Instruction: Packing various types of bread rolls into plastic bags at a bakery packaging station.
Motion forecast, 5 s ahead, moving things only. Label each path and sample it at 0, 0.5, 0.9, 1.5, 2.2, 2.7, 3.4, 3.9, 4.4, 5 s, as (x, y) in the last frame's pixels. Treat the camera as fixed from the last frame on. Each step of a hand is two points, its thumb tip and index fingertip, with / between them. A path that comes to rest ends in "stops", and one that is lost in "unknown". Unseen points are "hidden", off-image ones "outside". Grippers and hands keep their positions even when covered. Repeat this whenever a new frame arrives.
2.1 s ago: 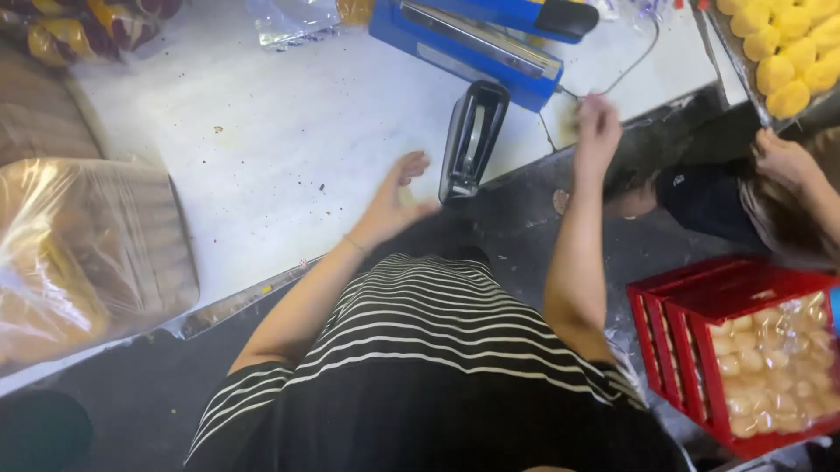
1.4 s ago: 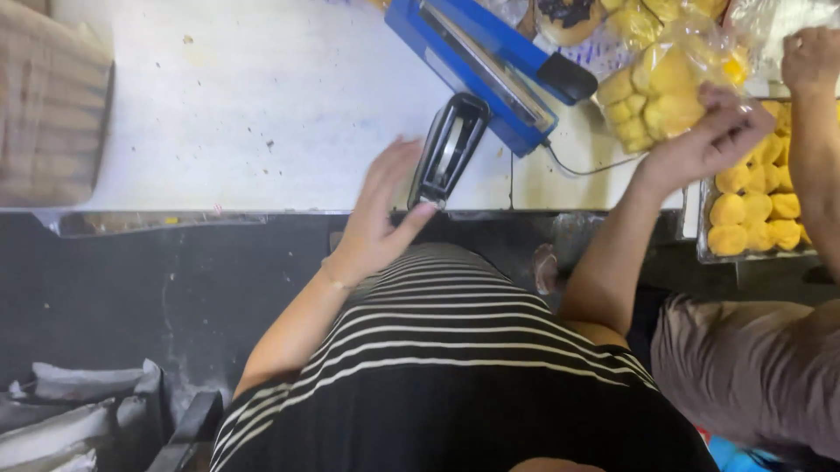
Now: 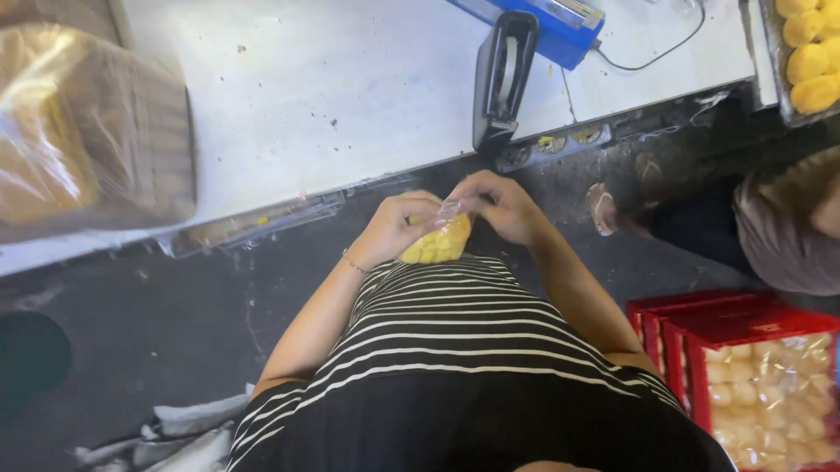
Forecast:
clear bag of yellow rolls: (437, 239) (494, 280) (489, 271) (452, 181) (444, 99) outside stops
clear bag of yellow rolls: hidden hidden hidden hidden hidden outside (495, 98) (474, 184) (497, 283) (498, 287)
left hand: (447, 223)/(451, 217) (502, 270)/(499, 256) (493, 260)/(478, 262) (439, 148)/(426, 148) (450, 20)/(460, 8) outside (438, 8)/(456, 13) (410, 164)/(432, 163) (519, 289)/(515, 284) (513, 306)/(513, 293)
right hand: (460, 202)/(454, 194) (507, 271)/(507, 265) (496, 249)/(494, 259) (481, 140)/(499, 145) (558, 58)/(568, 31) outside (559, 60)/outside (500, 157)/(468, 165) (515, 285)/(529, 292) (515, 303)/(518, 290)

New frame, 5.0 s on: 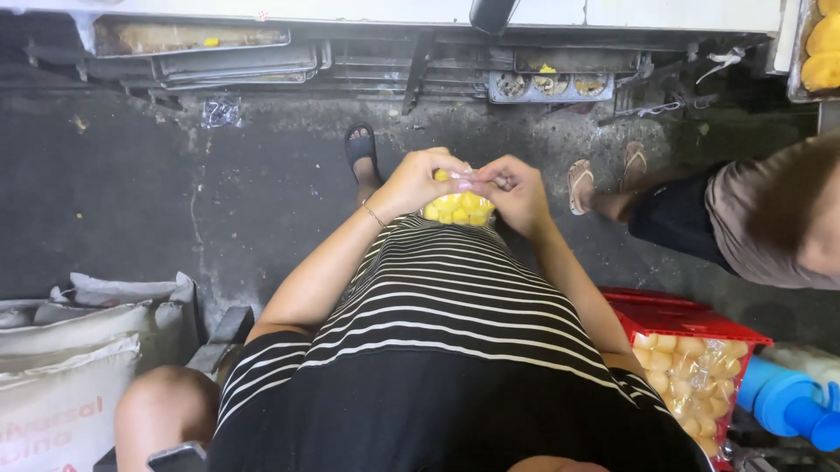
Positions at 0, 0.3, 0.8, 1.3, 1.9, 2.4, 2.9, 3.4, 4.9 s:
clear bag of yellow rolls: (459, 203) (453, 200) (449, 127) (450, 69) (475, 13) outside stops
clear bag of yellow rolls: hidden hidden hidden hidden hidden outside outside outside (464, 188)
left hand: (468, 186)/(472, 173) (450, 172)/(449, 169) (443, 44)/(427, 51) outside outside outside outside outside (466, 168)/(457, 165)
right hand: (470, 186)/(478, 173) (460, 173)/(454, 166) (476, 36)/(499, 42) outside outside outside outside outside (476, 163)/(478, 171)

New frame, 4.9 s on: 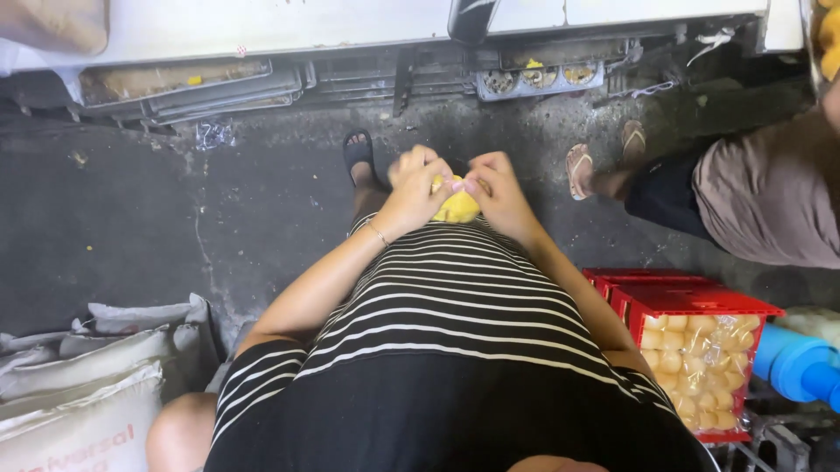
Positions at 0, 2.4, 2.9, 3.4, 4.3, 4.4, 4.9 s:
clear bag of yellow rolls: hidden outside outside (423, 110) (447, 230) (444, 230) (439, 192)
left hand: (457, 184)/(448, 182) outside outside outside/(383, 20) (454, 227)/(463, 221) (450, 223)/(459, 213) (436, 154)/(425, 153)
right hand: (466, 179)/(469, 186) outside outside (392, 44)/(405, 30) (457, 217)/(471, 195) (454, 224)/(467, 205) (442, 146)/(445, 164)

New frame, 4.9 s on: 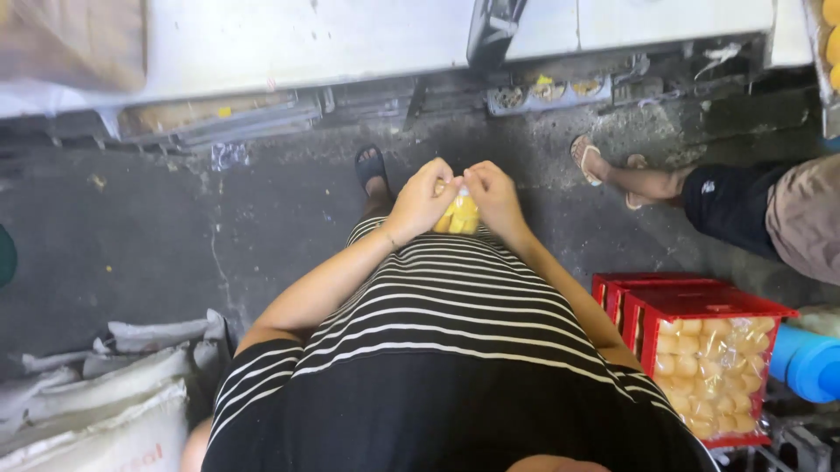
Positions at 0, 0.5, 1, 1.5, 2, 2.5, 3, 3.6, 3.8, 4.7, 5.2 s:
clear bag of yellow rolls: (457, 211) (446, 100) (434, 28) outside outside stops
clear bag of yellow rolls: hidden hidden hidden outside outside (475, 56) (431, 180) (462, 257) (459, 255) (450, 103) (482, 81)
left hand: (462, 182)/(451, 181) (429, 25)/(421, 16) outside outside outside outside (436, 142)/(436, 129) (489, 264)/(493, 251) (473, 263)/(476, 255) (426, 30)/(415, 27) outside
right hand: (466, 174)/(469, 190) (495, 35)/(511, 46) outside outside outside outside (427, 139)/(442, 140) (490, 265)/(499, 249) (485, 260)/(481, 257) (494, 42)/(500, 56) outside

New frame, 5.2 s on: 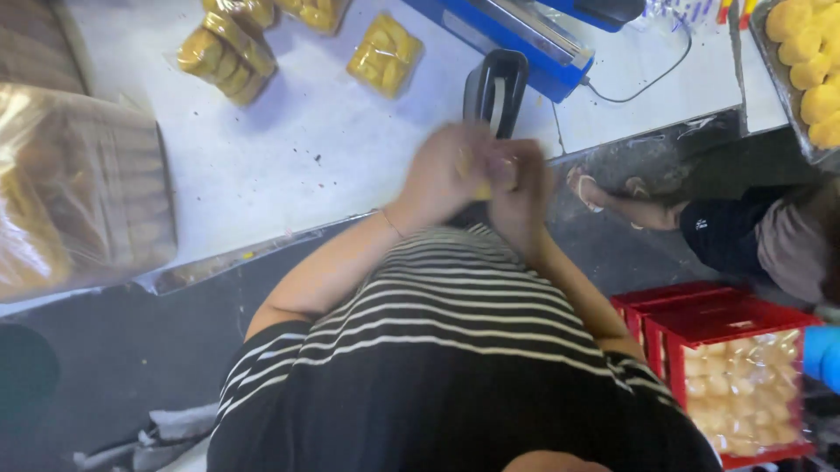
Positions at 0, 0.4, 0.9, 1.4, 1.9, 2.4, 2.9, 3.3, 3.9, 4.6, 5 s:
clear bag of yellow rolls: (480, 181) outside (270, 51) stops
clear bag of yellow rolls: hidden hidden outside (447, 172) (427, 262) (497, 349) (498, 351) (480, 338) (444, 247) (491, 165) outside
left hand: (483, 151)/(484, 134) (400, 34)/outside (525, 29)/outside (414, 137)/(425, 135) (422, 257)/(420, 260) (519, 384)/(519, 368) (518, 395)/(527, 388) (486, 361)/(484, 361) (432, 251)/(415, 265) (497, 146)/(492, 141) (432, 37)/(428, 21)

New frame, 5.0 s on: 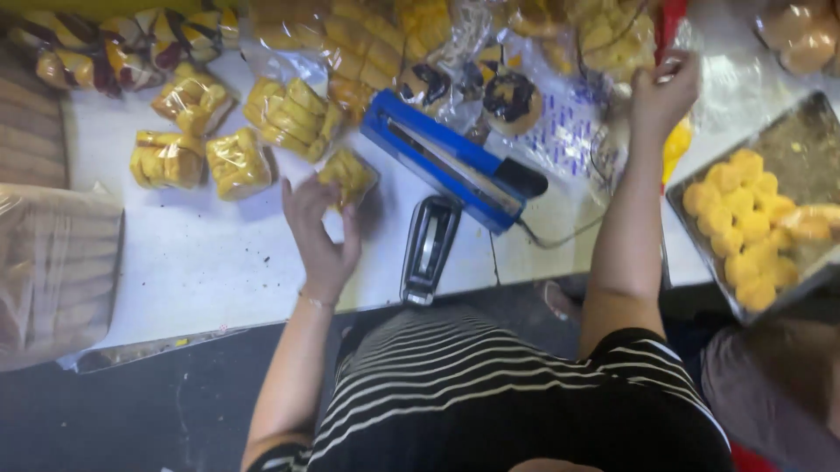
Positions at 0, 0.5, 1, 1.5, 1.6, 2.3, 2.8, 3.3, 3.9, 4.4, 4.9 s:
clear bag of yellow rolls: (307, 125) (322, 153) stops
clear bag of yellow rolls: (617, 35) (654, 130) (397, 345) outside outside outside outside outside (337, 361) (374, 319) (305, 116)
clear bag of yellow rolls: hidden hidden hidden hidden hidden hidden hidden hidden hidden (521, 178) (578, 156)
left hand: (347, 208)/(342, 198) (477, 233)/(484, 201) (394, 314)/(401, 310) (363, 428)/(366, 433) (375, 433)/(380, 444) outside outside (387, 441)/(380, 433) (340, 320)/(341, 312) (373, 265)/(384, 252) (461, 212)/(470, 189)
right hand: (642, 75)/(667, 52) (716, 101)/(715, 88) (432, 357)/(434, 295) (340, 463)/(335, 471) outside outside outside (397, 430)/(411, 437) (409, 320)/(415, 324) (395, 322)/(389, 305) (621, 137)/(602, 128)

